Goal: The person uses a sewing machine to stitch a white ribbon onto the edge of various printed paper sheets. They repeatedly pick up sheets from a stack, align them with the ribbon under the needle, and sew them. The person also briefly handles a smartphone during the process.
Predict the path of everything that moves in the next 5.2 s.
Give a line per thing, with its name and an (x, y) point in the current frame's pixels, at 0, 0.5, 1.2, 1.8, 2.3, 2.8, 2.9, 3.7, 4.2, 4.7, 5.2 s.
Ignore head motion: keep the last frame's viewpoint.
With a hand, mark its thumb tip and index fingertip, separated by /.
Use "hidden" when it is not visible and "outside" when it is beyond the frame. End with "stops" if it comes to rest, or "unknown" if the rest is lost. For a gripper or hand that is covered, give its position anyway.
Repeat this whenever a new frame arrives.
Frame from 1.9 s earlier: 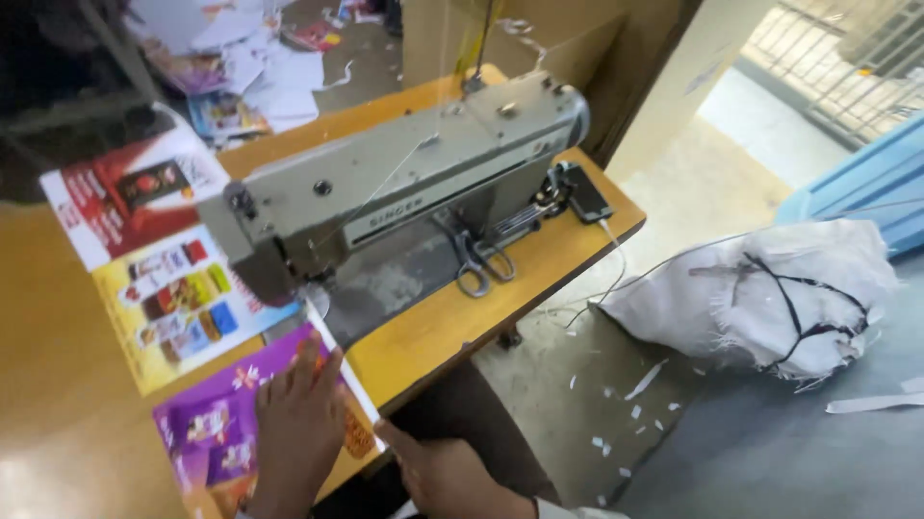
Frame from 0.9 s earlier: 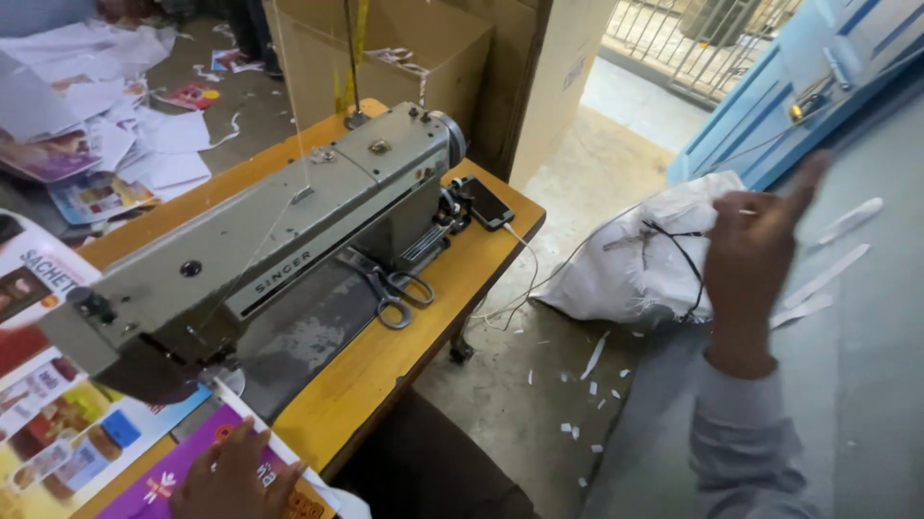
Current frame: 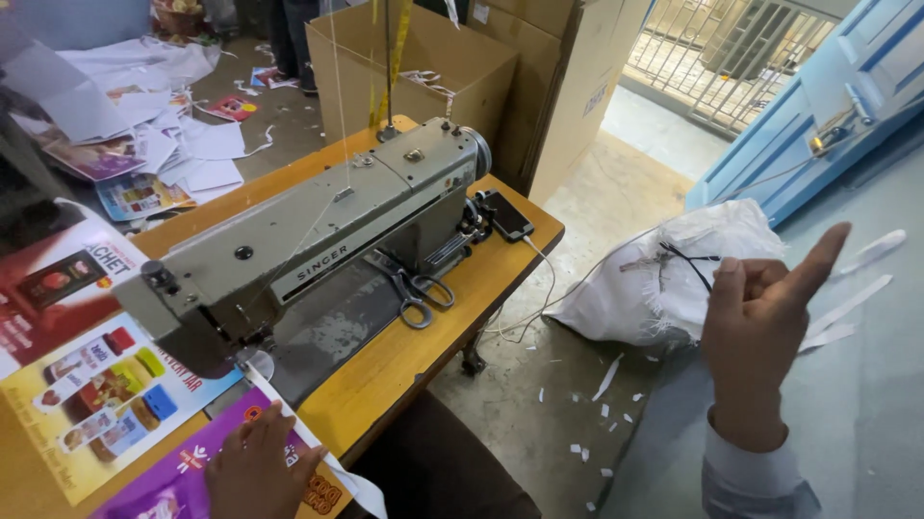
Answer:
purple and orange Kadogo printed sheet: (202, 476) (205, 482) (208, 504) (218, 501) (211, 507) (208, 505) (210, 504) (194, 483) (189, 476) (195, 482) (207, 477)
left hand: (319, 446)/(289, 420) (317, 447)/(290, 421) (324, 446)/(297, 416) (319, 441)/(291, 408) (319, 440)/(287, 414) (315, 439)/(280, 415) (316, 440)/(281, 415) (301, 417)/(266, 401) (308, 427)/(277, 412) (310, 461)/(292, 436) (313, 465)/(308, 455)
right hand: (730, 267)/(840, 233) (699, 294)/(801, 249) (375, 453)/(379, 398) (351, 487)/(337, 448) (353, 495)/(321, 467) (337, 502)/(305, 474) (339, 498)/(308, 472) (325, 484)/(301, 451) (347, 494)/(315, 458) (361, 499)/(332, 466) (363, 496)/(337, 457)

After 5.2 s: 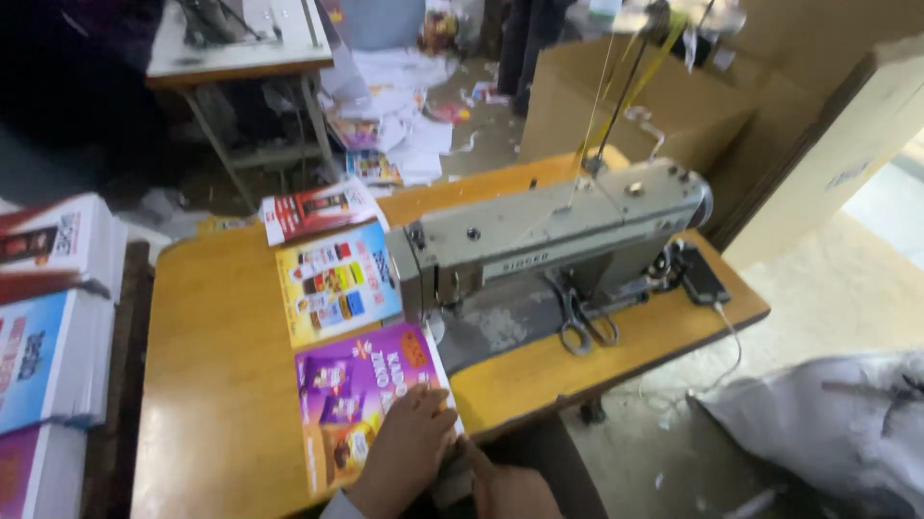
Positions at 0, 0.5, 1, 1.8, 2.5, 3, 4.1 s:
purple and orange Kadogo printed sheet: (372, 401) (371, 402) (370, 397) (369, 401) (368, 387) (354, 343) (352, 332)
white ribbon: (453, 407) (452, 409) (451, 401) (451, 403) (440, 388) (428, 356) (428, 381)
left hand: (451, 433)/(451, 423) (454, 435)/(448, 428) (450, 435)/(454, 411) (449, 436)/(447, 432) (430, 411)/(443, 406) (421, 379)/(433, 369) (439, 434)/(441, 414)
right hand: (476, 483)/(464, 436) (478, 487)/(463, 440) (476, 487)/(462, 440) (472, 484)/(462, 440) (470, 450)/(457, 423) (450, 408)/(441, 384) (456, 444)/(455, 411)

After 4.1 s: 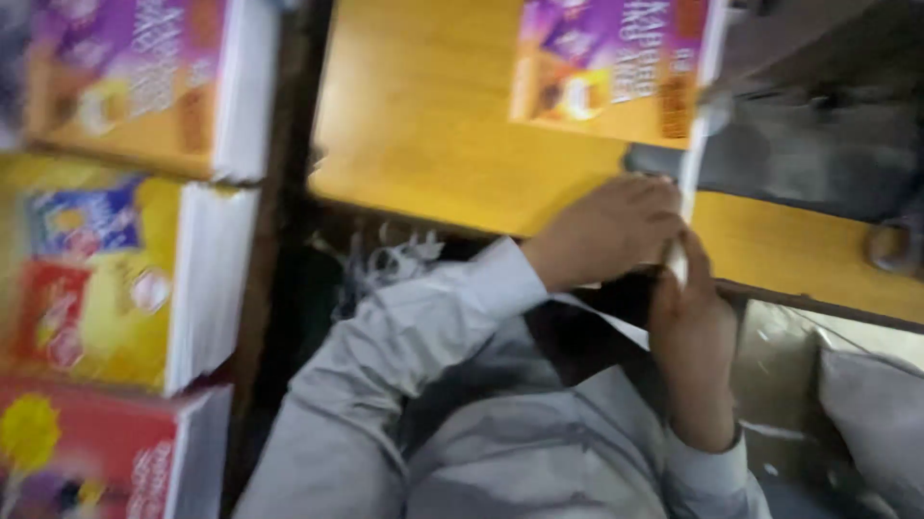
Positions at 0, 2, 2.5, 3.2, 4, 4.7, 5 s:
yellow biscuit printed sheet: hidden hidden hidden (471, 145) (591, 242) (609, 261) (605, 265)
white ribbon: (689, 187) (710, 235) (701, 222) (707, 236) (696, 231) (697, 273) (701, 264)
right hand: (670, 274)/(688, 238) (674, 306)/(703, 260) (663, 305)/(692, 264) (679, 306)/(703, 256) (689, 298)/(692, 261) (701, 316)/(698, 273) (688, 322)/(693, 279)

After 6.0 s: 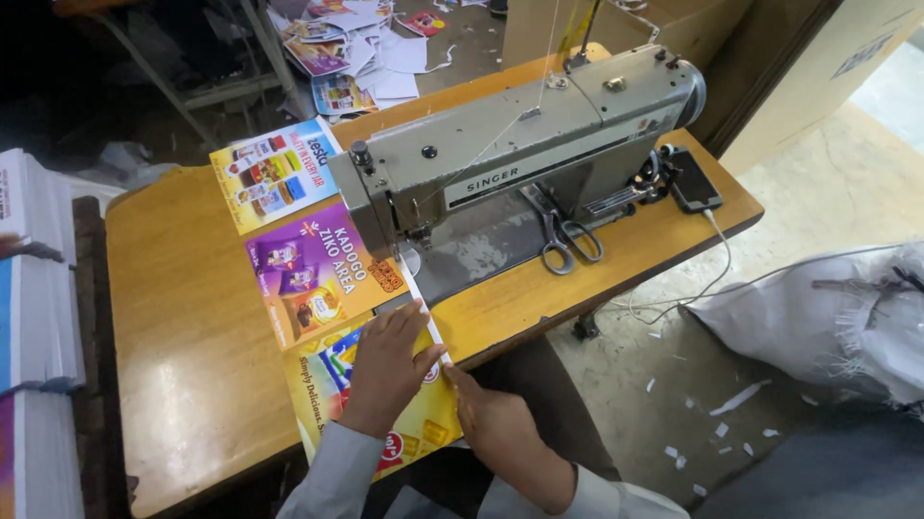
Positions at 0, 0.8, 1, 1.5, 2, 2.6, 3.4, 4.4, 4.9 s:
yellow biscuit printed sheet: (375, 392) (388, 394) (391, 393) (386, 378) (379, 366) (371, 346) (370, 333) stops
white ribbon: (436, 334) (429, 336) (428, 334) (423, 324) (417, 311) (425, 335) stops
left hand: (444, 349)/(428, 316) (444, 352)/(429, 329) (444, 352)/(430, 330) (436, 339)/(423, 318) (426, 321)/(413, 301) (413, 308)/(402, 295) (435, 344)/(417, 320) (434, 346)/(420, 327) (432, 362)/(428, 345)
right hand: (457, 401)/(452, 367) (446, 392)/(435, 367) (451, 394)/(434, 370) (443, 377)/(430, 354) (439, 356)/(432, 336) (443, 371)/(437, 345) (460, 395)/(444, 364) (465, 407)/(445, 365) (464, 397)/(437, 362)

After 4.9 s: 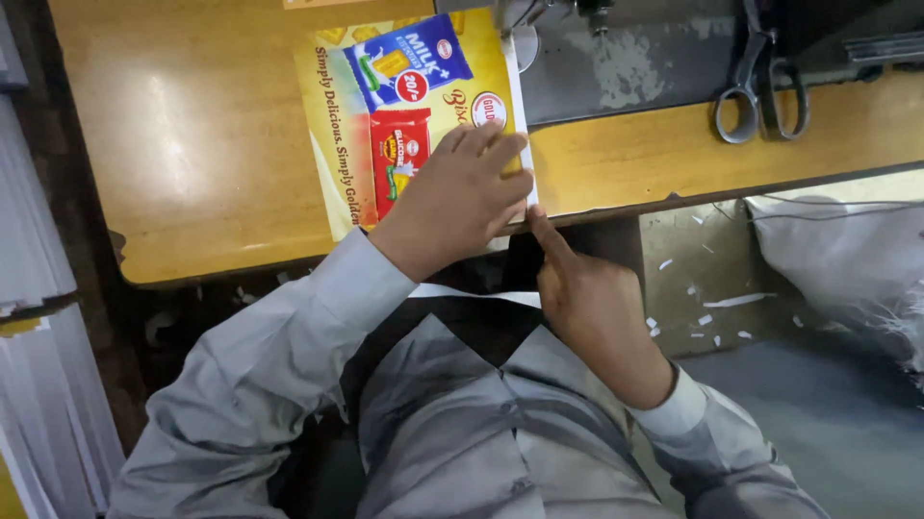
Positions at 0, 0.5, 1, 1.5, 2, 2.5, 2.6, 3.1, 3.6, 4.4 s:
yellow biscuit printed sheet: (416, 124) (404, 66) (399, 30) (399, 23) (406, 26) (397, 7) stops
red soy sauce printed sheet: hidden hidden hidden hidden hidden hidden outside outside outside (315, 141)
white ribbon: (530, 173) (518, 117) (516, 80) (512, 62) (529, 160) (526, 142) (525, 156) (547, 247) (536, 252) (531, 165)
left hand: (523, 208)/(525, 183) (510, 158)/(512, 146) (509, 112)/(500, 106) (502, 94)/(503, 81) (526, 133)/(520, 117) (543, 226)/(539, 199) (536, 258)/(543, 229) outside outside (422, 117)/(424, 100)
right hand: (552, 266)/(532, 212) (539, 204)/(525, 151) (536, 162)/(522, 111) (528, 137)/(519, 90) (541, 230)/(533, 191) (544, 266)/(533, 231) (549, 265)/(540, 247) (563, 278)/(549, 244) (555, 297)/(542, 258) (553, 271)/(545, 228)

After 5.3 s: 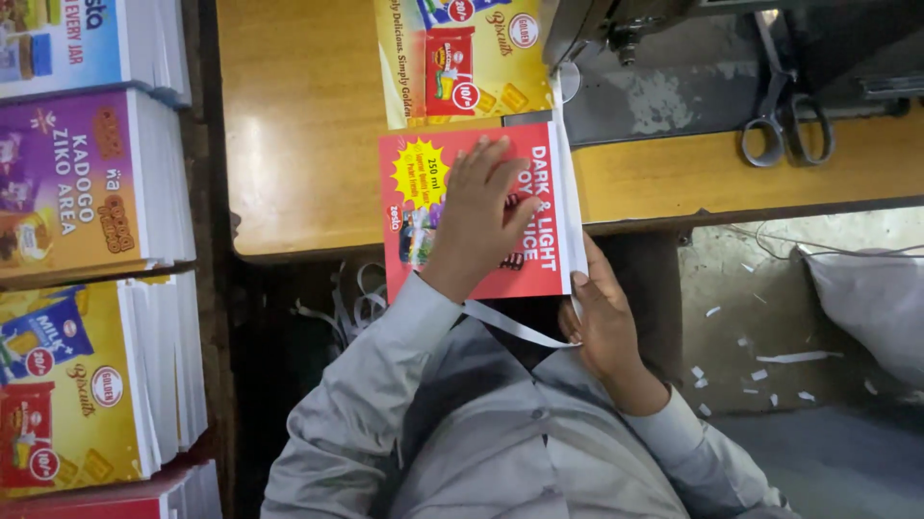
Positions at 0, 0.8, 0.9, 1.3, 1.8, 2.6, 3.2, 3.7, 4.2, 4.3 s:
red soy sauce printed sheet: (474, 213) (475, 217) (475, 216) (472, 217) (472, 206) (466, 170) (466, 168) (461, 120) (456, 70) (457, 72)
white ribbon: (575, 216) (567, 205) (567, 206) (566, 198) (565, 186) (567, 205) (563, 188) (558, 135) (554, 104) (554, 105)
left hand: (538, 201)/(527, 163) (560, 189)/(563, 146) (557, 187)/(570, 147) (581, 218)/(565, 169) (578, 201)/(563, 154) (566, 164)/(560, 126) (574, 209)/(562, 169) (562, 186)/(562, 166) (548, 139)/(558, 129) (549, 135)/(555, 125)
right hand: (578, 274)/(577, 227) (574, 274)/(578, 232) (569, 272)/(570, 230) (568, 274)/(562, 238) (565, 256)/(560, 222) (569, 244)/(574, 210) (575, 263)/(561, 223) (571, 222)/(564, 188) (566, 168)/(560, 148) (567, 165)/(560, 139)

